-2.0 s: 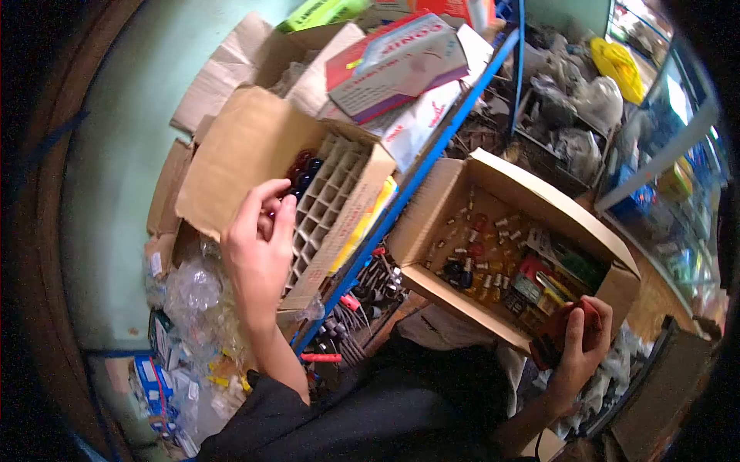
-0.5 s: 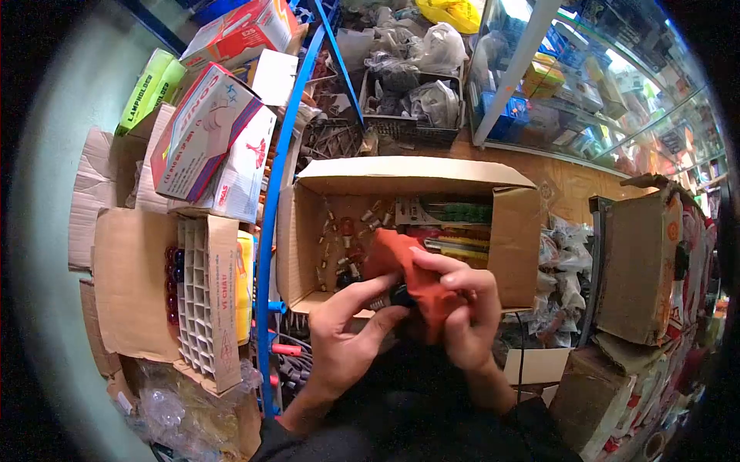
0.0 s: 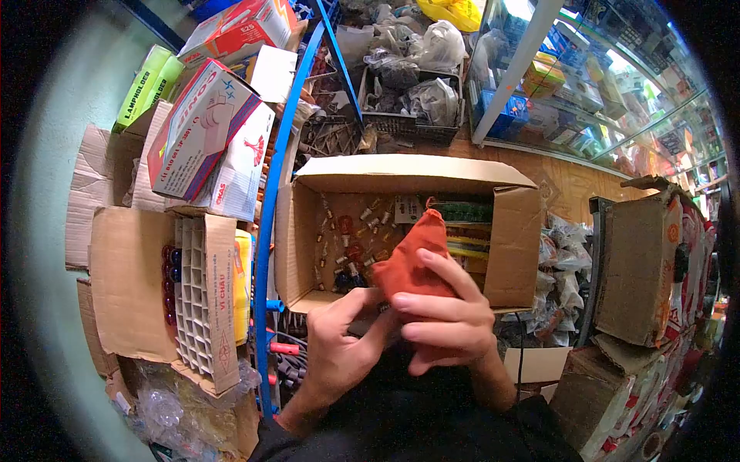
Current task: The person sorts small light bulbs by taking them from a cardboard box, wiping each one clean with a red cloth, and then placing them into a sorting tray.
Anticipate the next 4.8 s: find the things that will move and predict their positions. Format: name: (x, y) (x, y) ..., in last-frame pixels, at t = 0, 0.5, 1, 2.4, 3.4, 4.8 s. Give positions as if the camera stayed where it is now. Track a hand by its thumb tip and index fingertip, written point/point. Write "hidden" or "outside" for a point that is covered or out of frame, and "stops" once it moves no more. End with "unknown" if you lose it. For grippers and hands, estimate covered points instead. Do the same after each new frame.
red cloth: (414, 263) (430, 290) (432, 287) (398, 291) (395, 290) (437, 278)
small blue light bulb: (387, 308) (399, 300) (394, 294) (354, 279) (362, 263) (391, 288)
left hand: (398, 314)/(389, 295) (404, 305)/(396, 288) (398, 285)/(391, 274) (325, 258)/(356, 264) (363, 265)/(362, 243) (389, 288)/(399, 267)
right hand: (406, 372)/(400, 327) (399, 308)/(412, 267) (402, 304)/(415, 270) (373, 351)/(365, 297) (373, 323)/(382, 246) (408, 270)/(428, 262)

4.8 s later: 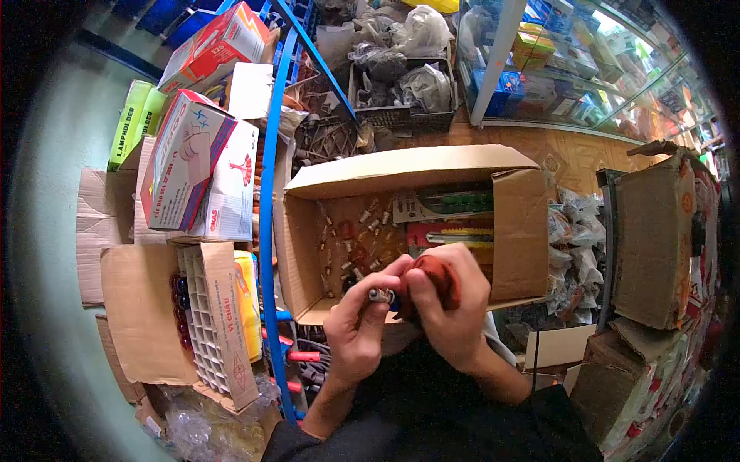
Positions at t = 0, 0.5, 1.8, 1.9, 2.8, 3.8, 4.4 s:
red cloth: (434, 283) (422, 295) (433, 293) (447, 282) (438, 292) (461, 283) (466, 277)
small blue light bulb: (386, 298) (377, 280) (388, 274) (403, 289) (388, 276) (403, 291) (416, 305)
left hand: (384, 298)/(393, 274) (385, 292)/(381, 262) (391, 280)/(404, 258) (409, 294)/(414, 267) (387, 280)/(383, 256) (407, 298)/(403, 275) (417, 316)/(404, 287)
right hand: (401, 278)/(422, 267) (385, 307)/(405, 272) (406, 289)/(422, 271) (418, 274)/(433, 262) (406, 292)/(423, 271) (430, 278)/(441, 263) (438, 270)/(439, 264)

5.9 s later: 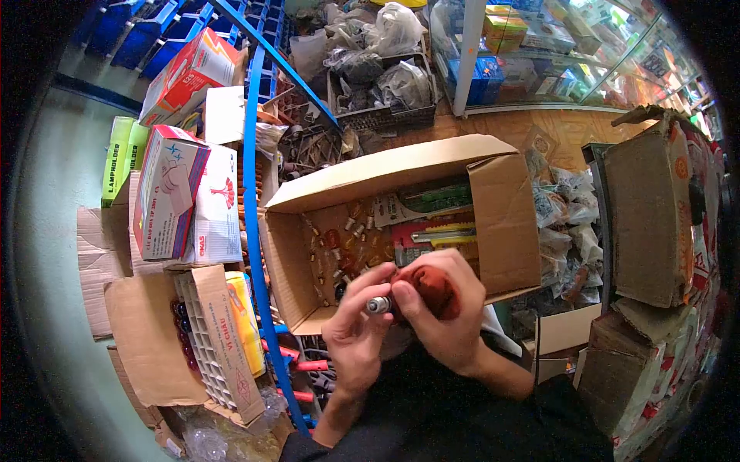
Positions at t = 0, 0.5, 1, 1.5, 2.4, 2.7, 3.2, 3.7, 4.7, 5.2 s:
red cloth: (431, 290) (436, 284) (427, 293) (434, 290) (444, 273) (444, 283) (439, 291) (430, 293) (470, 283) (465, 274)
small blue light bulb: (382, 305) (383, 295) (376, 294) (379, 295) (394, 285) (385, 289) (400, 315) (378, 309) (342, 299) (347, 273)
left hand: (395, 310)/(386, 282) (381, 306)/(373, 277) (380, 300)/(388, 263) (374, 301)/(394, 272) (399, 294)/(394, 261) (387, 293)/(390, 255) (397, 312)/(392, 298) (391, 315)/(387, 307) (352, 286)/(346, 286) (354, 278)/(345, 264)
right hand: (397, 286)/(410, 268) (399, 280)/(416, 264) (393, 291)/(411, 274) (398, 286)/(416, 272) (413, 266)/(427, 252) (415, 279)/(427, 267) (403, 303)/(411, 281) (401, 307)/(399, 288) (468, 268)/(466, 245) (458, 260)/(458, 244)

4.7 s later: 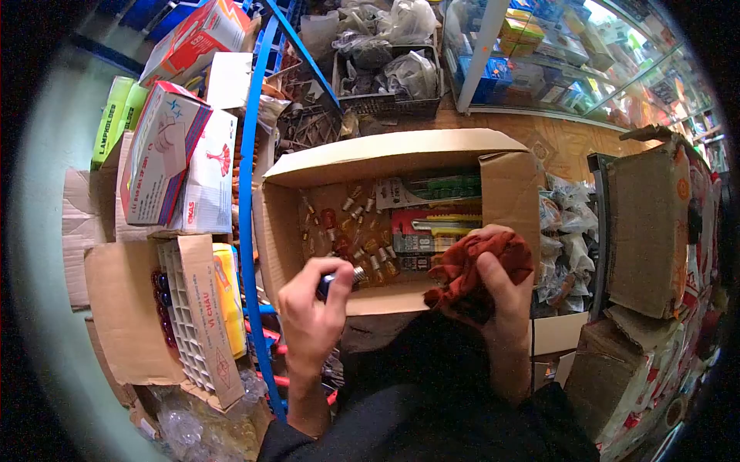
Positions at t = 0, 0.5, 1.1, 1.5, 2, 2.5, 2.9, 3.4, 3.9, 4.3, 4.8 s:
red cloth: (476, 273) (470, 264) (465, 263) (458, 271) (469, 269) (467, 257) (450, 249) (419, 253) (391, 279) (410, 272) (396, 293)
small blue light bulb: (336, 281) (341, 255) (356, 255) stops
small blue light bulb: (164, 298) (164, 298) (164, 298) (164, 298) (136, 316) (352, 288) (353, 272) (381, 286) (380, 287) (386, 289) (368, 292)
left hand: (351, 267)/(343, 267) (350, 260)/(342, 244) (283, 290)/(265, 266) (166, 320)/(152, 307) (135, 322)/(127, 313) (328, 281)/(349, 272) (330, 272)/(360, 265) (385, 291)/(369, 269) (384, 298)/(376, 272) (386, 296)/(379, 276) (375, 297)/(364, 277)
right hand: (476, 257)/(475, 234) (465, 249)/(465, 233) (468, 245)/(468, 223) (460, 251)/(459, 224) (472, 246)/(471, 224) (520, 226)/(478, 202) (465, 253)/(453, 210) (462, 219)/(410, 221) (421, 339)/(388, 239) (384, 293)/(383, 252) (389, 316)/(382, 268)

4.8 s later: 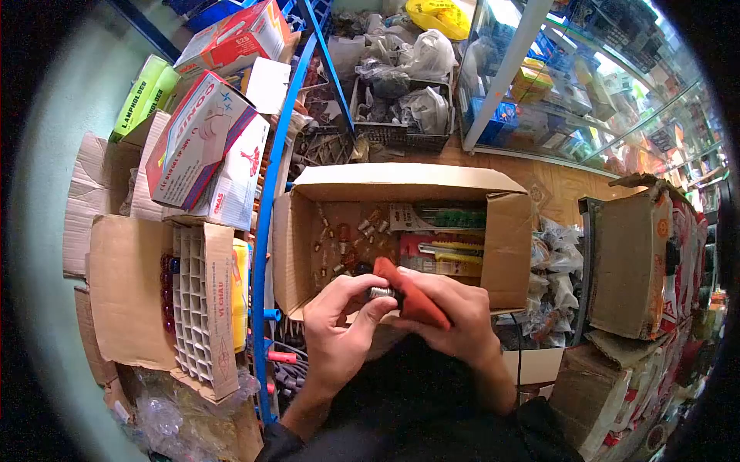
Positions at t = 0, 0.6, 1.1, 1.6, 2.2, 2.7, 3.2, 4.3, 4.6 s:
red cloth: (412, 297) (405, 292) (398, 296) (394, 295) (393, 288) (397, 282) (393, 287) (380, 298) (379, 299)
small blue light bulb: (385, 296) (373, 277) (363, 273) (361, 275) (364, 270) (371, 281) (363, 280) (341, 272) (342, 272)
left hand: (391, 300)/(383, 282) (370, 281)/(376, 267) (366, 280)/(369, 262) (365, 286)/(361, 261) (367, 281)/(362, 268) (382, 292)/(373, 263) (371, 293)/(363, 266) (351, 281)/(347, 254) (342, 277)/(339, 255)
right hand: (402, 318)/(404, 274) (393, 325)/(399, 286) (394, 331)/(390, 285) (384, 336)/(384, 278) (381, 334)/(382, 281) (379, 321)/(392, 257) (380, 329)/(384, 268) (367, 336)/(360, 277) (364, 331)/(362, 273)

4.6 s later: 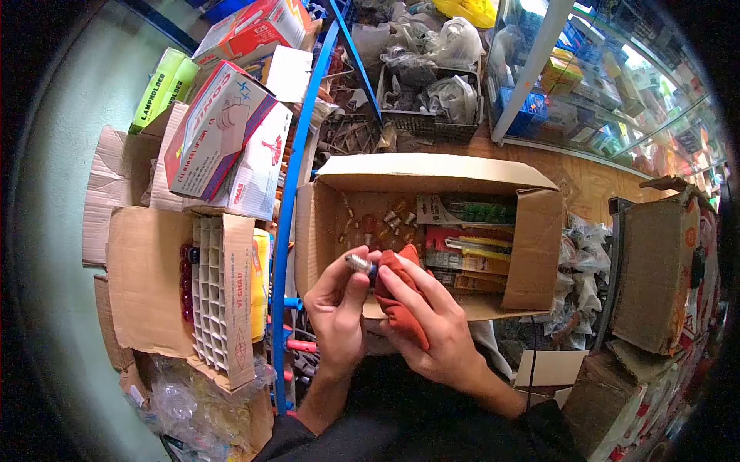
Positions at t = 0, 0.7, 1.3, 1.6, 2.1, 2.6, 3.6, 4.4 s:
red cloth: (401, 297) (415, 287) (422, 288) (423, 294) (432, 296) (428, 282) (414, 287) (409, 292)
small blue light bulb: (364, 267) (377, 262) (383, 272) (378, 272) (397, 285) (392, 282) (383, 261) (380, 259)
left hand: (364, 273)/(362, 249) (374, 273)/(380, 250) (388, 281)/(389, 262) (367, 277)/(374, 258) (396, 296)/(393, 268) (390, 289)/(389, 267) (381, 272)/(367, 239) (370, 261)/(364, 231)
right hand: (383, 329)/(385, 269) (397, 330)/(388, 283) (404, 315)/(406, 264) (403, 330)/(405, 274) (408, 327)/(414, 264) (408, 332)/(404, 279) (391, 338)/(399, 265) (394, 342)/(388, 281)

